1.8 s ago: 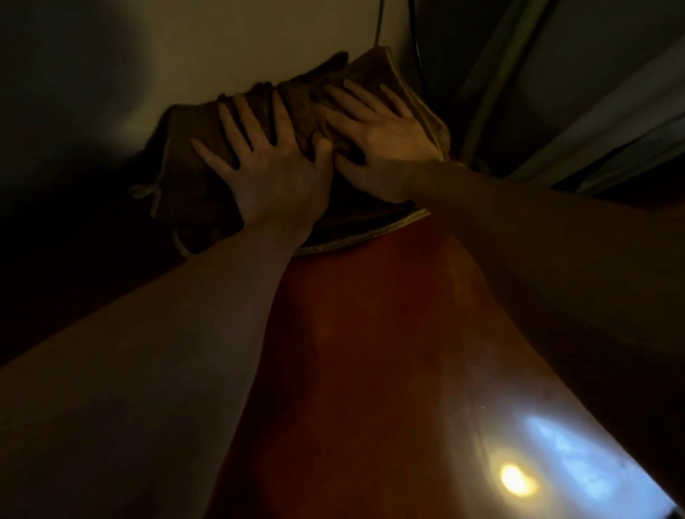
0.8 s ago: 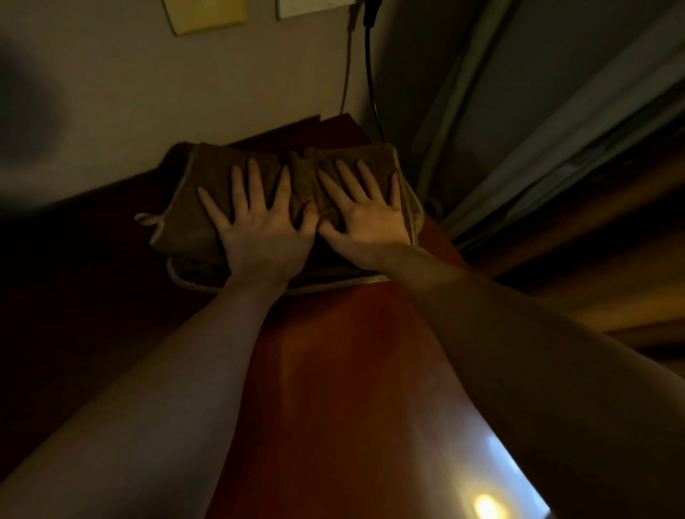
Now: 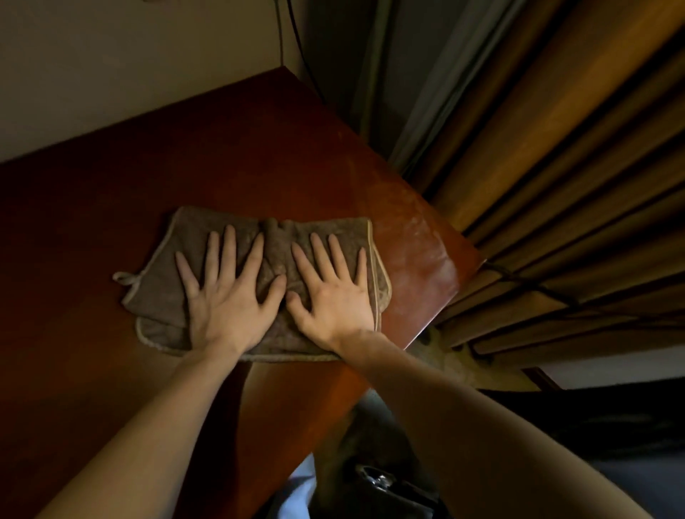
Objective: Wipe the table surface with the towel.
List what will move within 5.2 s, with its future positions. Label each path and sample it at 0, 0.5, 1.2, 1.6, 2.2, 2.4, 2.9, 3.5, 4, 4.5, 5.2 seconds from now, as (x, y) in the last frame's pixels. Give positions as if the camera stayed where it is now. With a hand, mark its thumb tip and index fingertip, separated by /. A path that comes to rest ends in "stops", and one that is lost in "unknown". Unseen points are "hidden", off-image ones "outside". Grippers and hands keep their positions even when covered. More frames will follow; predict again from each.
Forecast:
brown towel: (262, 287) (275, 290) (318, 182) (328, 159) (297, 242) (288, 284) (277, 355) (359, 249) (376, 197) (381, 218) (327, 325)
left hand: (281, 274)/(255, 235) (293, 282)/(271, 246) (334, 175)/(317, 146) (344, 154)/(334, 126) (314, 242)/(303, 201) (303, 284)/(293, 238) (294, 360)/(283, 305) (373, 246)/(357, 206) (396, 189)/(382, 156) (393, 216)/(387, 179) (347, 336)/(347, 284)
right hand: (289, 290)/(297, 242) (302, 291)/(309, 246) (340, 182)/(346, 153) (351, 161)/(361, 133) (315, 262)/(335, 224) (304, 305)/(329, 262) (300, 377)/(333, 321) (377, 255)/(403, 224) (401, 199)/(420, 180) (397, 234)/(423, 212) (345, 361)/(385, 333)

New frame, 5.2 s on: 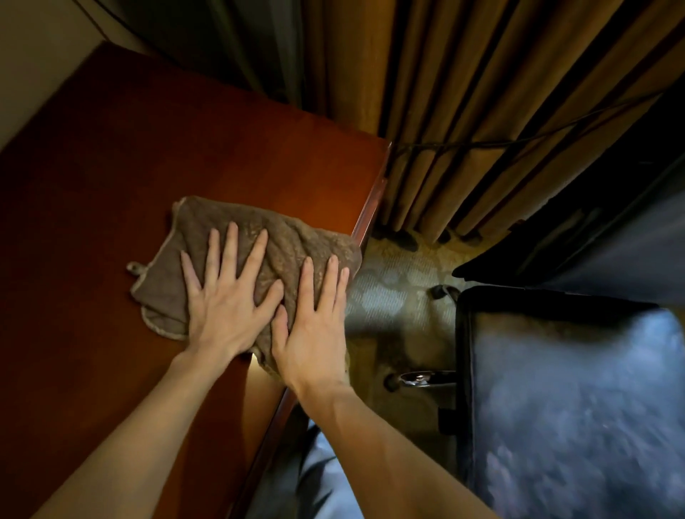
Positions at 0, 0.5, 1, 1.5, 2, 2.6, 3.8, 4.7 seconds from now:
brown towel: (252, 280) (282, 216) (313, 148) (310, 231) (306, 297) (330, 179) (243, 382) outside
left hand: (277, 281)/(258, 234) (313, 213)/(292, 171) (352, 141)/(332, 107) (369, 246)/(356, 196) (343, 319)/(344, 269) (375, 194)/(378, 151) (284, 401)/(294, 353) outside
right hand: (282, 304)/(311, 261) (318, 230)/(352, 192) (352, 155)/(388, 125) (352, 257)/(345, 248) (374, 317)/(357, 305) (374, 194)/(381, 179) (286, 416)/(299, 369) outside

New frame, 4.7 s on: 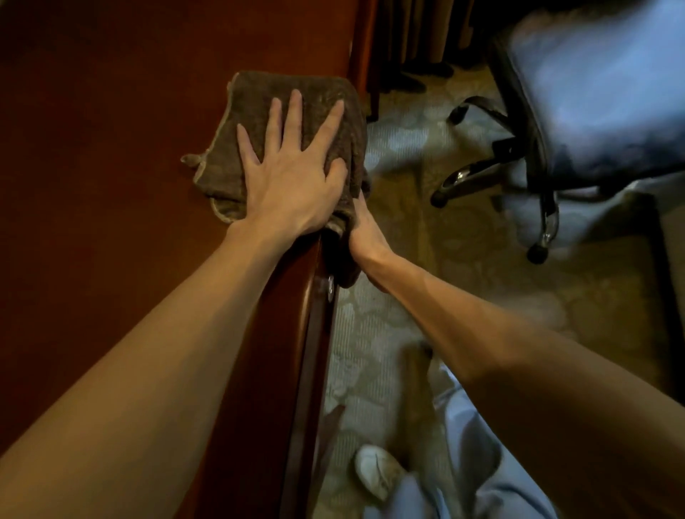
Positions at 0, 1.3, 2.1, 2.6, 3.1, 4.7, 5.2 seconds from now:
brown towel: (287, 158) (228, 494) outside outside outside outside outside
left hand: (340, 157)/(336, 99) (285, 517)/(283, 451) outside outside outside unknown
right hand: (343, 204)/(343, 187) (311, 506)/(309, 456) outside outside/(78, 489) outside outside outside

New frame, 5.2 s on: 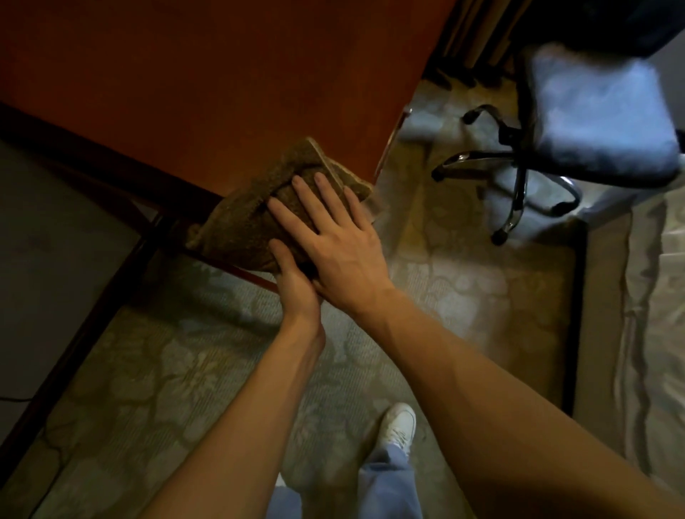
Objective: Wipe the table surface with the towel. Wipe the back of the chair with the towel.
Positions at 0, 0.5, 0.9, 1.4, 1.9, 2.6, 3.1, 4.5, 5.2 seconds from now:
brown towel: (284, 209) (418, 235) (389, 196) (392, 169) (450, 53) (453, 25) outside outside outside
right hand: (294, 256)/(280, 197) (452, 245)/(450, 202) (357, 231)/(361, 205) (383, 182)/(384, 156) (438, 64)/(454, 41) (447, 29)/(450, 17) outside outside outside

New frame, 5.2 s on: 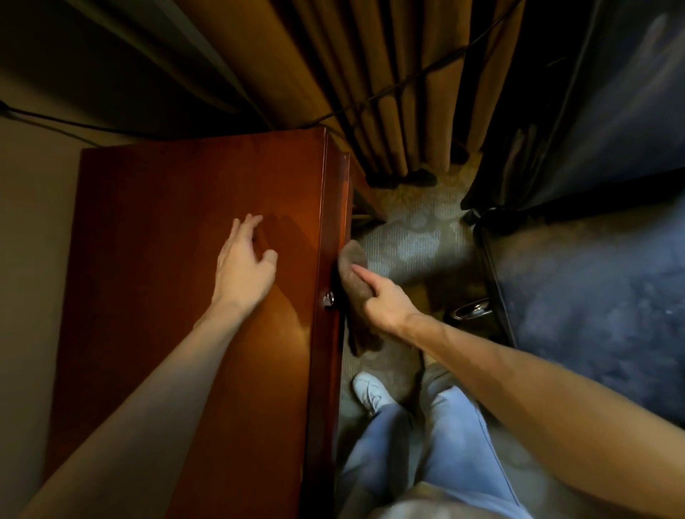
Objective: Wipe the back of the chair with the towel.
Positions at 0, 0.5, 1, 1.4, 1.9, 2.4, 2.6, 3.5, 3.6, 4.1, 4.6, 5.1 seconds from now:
brown towel: (356, 291) (346, 295) (333, 325) (358, 357) (652, 338) outside outside outside outside outside outside outside
black office swivel chair: (594, 235) (594, 235) (594, 235) (594, 235) (594, 235) outside (684, 181) outside outside (623, 204) (616, 215) outside
left hand: (269, 248)/(257, 211) (276, 269)/(262, 236) (258, 298)/(253, 273) (258, 311)/(265, 287) (562, 8)/outside outside outside outside outside outside outside outside
right hand: (362, 296)/(349, 264) (355, 327)/(332, 295) (321, 358)/(319, 304) (359, 336)/(366, 308) outside/(665, 253) outside outside outside outside outside outside outside

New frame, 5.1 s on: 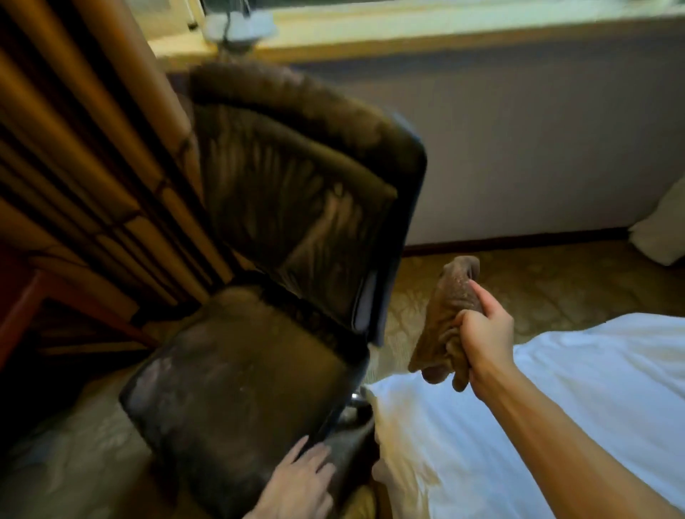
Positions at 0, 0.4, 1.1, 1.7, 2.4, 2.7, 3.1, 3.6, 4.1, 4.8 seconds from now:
brown towel: (446, 321) (472, 273) (393, 350) outside (288, 325) (330, 278) (396, 273) (343, 137) (324, 134) (343, 179)
black office swivel chair: (284, 300) (296, 312) (291, 342) (246, 376) (214, 376) (229, 354) (255, 333) (255, 320) (253, 326) (266, 312)
left hand: outside/(312, 512) (395, 292)/(374, 218) (368, 422)/(321, 230) outside outside outside (198, 374)/(116, 376) (152, 344)/(119, 341) (112, 323)/(96, 340) (213, 280)/(173, 292)
right hand: (469, 317)/(465, 279) (486, 235)/(472, 206) (349, 269)/(350, 242) (162, 453)/(180, 387) (285, 277)/(317, 251) (312, 275)/(327, 231) (391, 241)/(389, 226) (352, 126)/(344, 82) (324, 130)/(306, 82) (347, 201)/(319, 173)

